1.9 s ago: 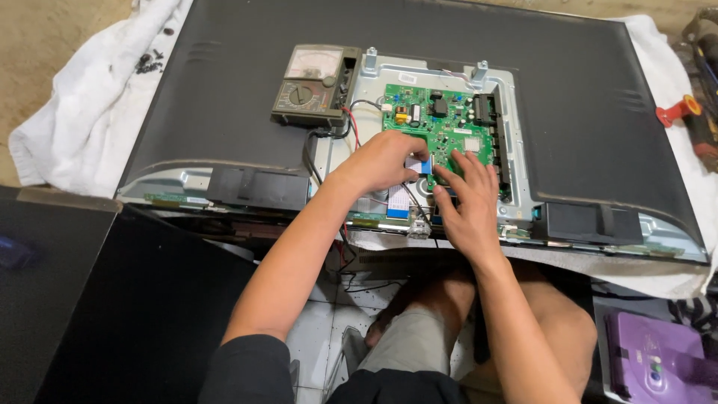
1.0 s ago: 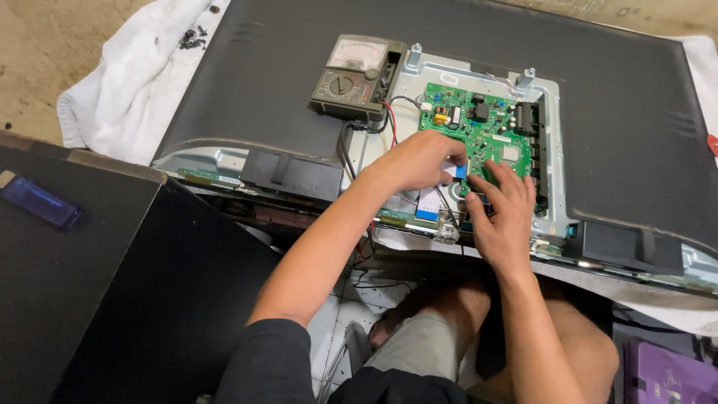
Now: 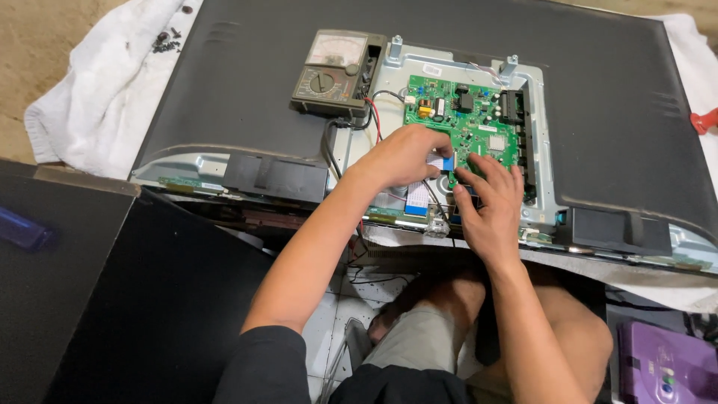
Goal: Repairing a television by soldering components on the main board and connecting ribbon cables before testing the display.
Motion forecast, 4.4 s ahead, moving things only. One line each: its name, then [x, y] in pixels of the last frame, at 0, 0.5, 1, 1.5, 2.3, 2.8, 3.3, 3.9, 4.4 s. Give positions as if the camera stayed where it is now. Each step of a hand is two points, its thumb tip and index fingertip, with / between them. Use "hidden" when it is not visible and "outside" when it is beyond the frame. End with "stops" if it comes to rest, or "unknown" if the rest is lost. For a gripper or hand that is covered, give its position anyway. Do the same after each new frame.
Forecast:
left hand: [433, 175]/[443, 157] [434, 174]/[442, 157] [433, 174]/[441, 157] [422, 157]/[438, 160] stops
right hand: [455, 185]/[458, 171] [451, 185]/[456, 170] [449, 186]/[451, 170] [447, 184]/[445, 170] [440, 180]/[441, 168] stops

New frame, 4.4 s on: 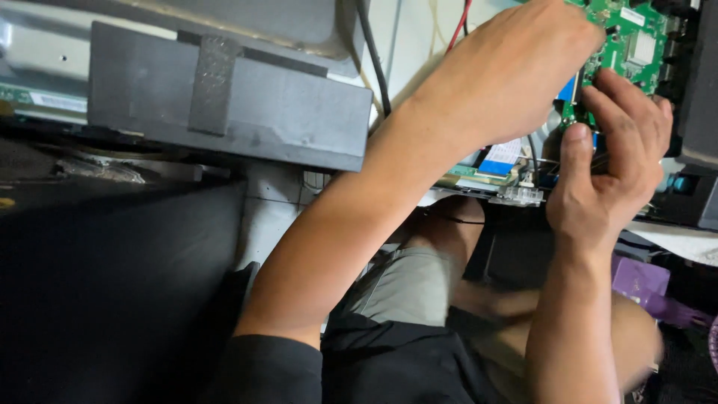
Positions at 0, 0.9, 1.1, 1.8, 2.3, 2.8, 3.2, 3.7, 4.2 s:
left hand: [536, 65]/[556, 76] [536, 67]/[555, 79] [536, 68]/[554, 77] [536, 74]/[579, 58] [560, 98]/[589, 51] [549, 45]/[567, 31] [538, 93]/[552, 43] [547, 108]/[556, 69] [557, 108]/[567, 59]
right hand: [581, 123]/[582, 94] [584, 118]/[583, 93] [585, 118]/[585, 93] [586, 117]/[588, 91] [591, 119]/[600, 86] [599, 127]/[610, 95] [595, 131]/[620, 99] [592, 137]/[621, 102] [588, 129]/[610, 100]

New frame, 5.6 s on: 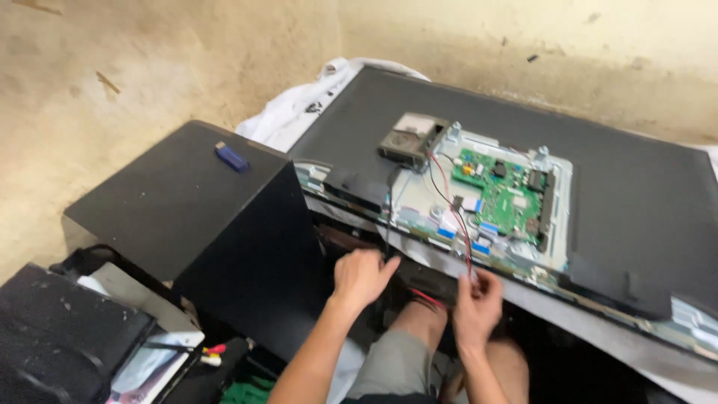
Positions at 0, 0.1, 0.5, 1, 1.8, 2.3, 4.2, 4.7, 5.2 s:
gray analog multimeter: [413, 138] [413, 138] [410, 136] [408, 105] [166, 201] [254, 210] hidden hidden hidden
red and black test leads: [462, 230] [463, 232] [459, 223] [448, 230] [229, 288] [229, 288] hidden hidden hidden
black power cord: [389, 219] [389, 219] [389, 219] [389, 219] [389, 219] [389, 219] [368, 186] [357, 187] [473, 348]
left hand: [397, 257]/[379, 268] [405, 222]/[386, 235] [454, 151]/[420, 116] [436, 120]/[405, 98] [194, 205]/[127, 176] [393, 240]/[362, 226] [537, 320]/[530, 335] [504, 316]/[494, 333] [461, 332]/[453, 332]
right hand: [464, 276]/[475, 272] [466, 279]/[480, 276] [458, 288]/[452, 291] [446, 304]/[441, 297] [387, 359]/[375, 338] [588, 382]/[556, 361] unknown

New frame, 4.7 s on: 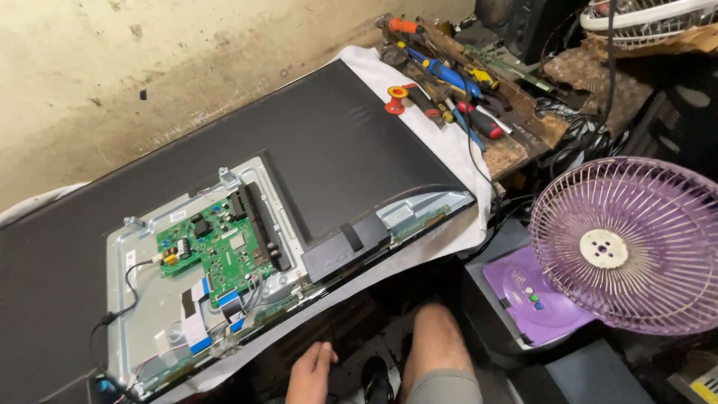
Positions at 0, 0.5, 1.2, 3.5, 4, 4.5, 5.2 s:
flat-screen television: [202, 224] [202, 224] [202, 224] [202, 224] [202, 240] [211, 244] [179, 192]
black power cord: [107, 370] [358, 356] [405, 332] outside stops
red solder spool: [396, 100] [396, 100] [396, 100] [403, 98] [412, 122] stops
left hand: [326, 341]/[332, 364] [314, 391]/[314, 391] [344, 396]/[334, 372] unknown

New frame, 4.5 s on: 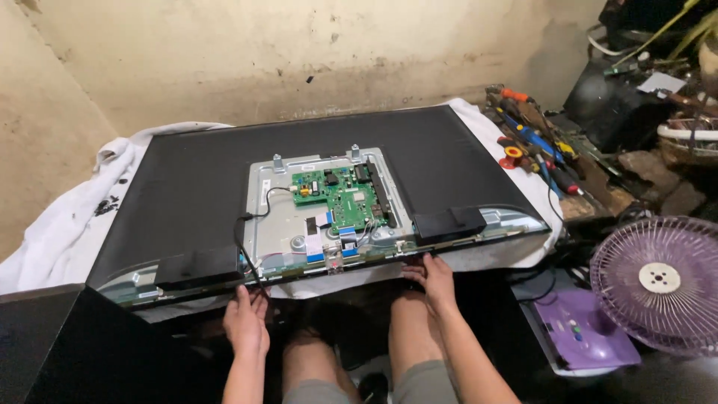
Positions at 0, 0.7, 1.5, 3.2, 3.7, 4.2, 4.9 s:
flat-screen television: [320, 196] [325, 147] [315, 82] hidden hidden [290, 42] [297, 49]
left hand: [240, 289]/[250, 290] [214, 208]/[223, 215] [164, 65]/[195, 82] [267, 193]/[259, 188] [266, 207]/[262, 202] [262, 199]/[261, 198] [262, 199]/[261, 198]
right hand: [427, 253]/[423, 263] [447, 169]/[436, 184] [439, 38]/[425, 61] unknown

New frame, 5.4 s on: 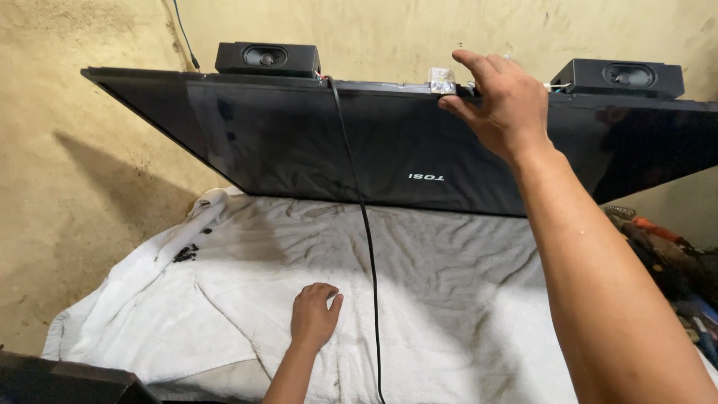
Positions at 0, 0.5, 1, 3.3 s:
flat-screen television: [409, 146] [398, 143] [391, 148] hidden

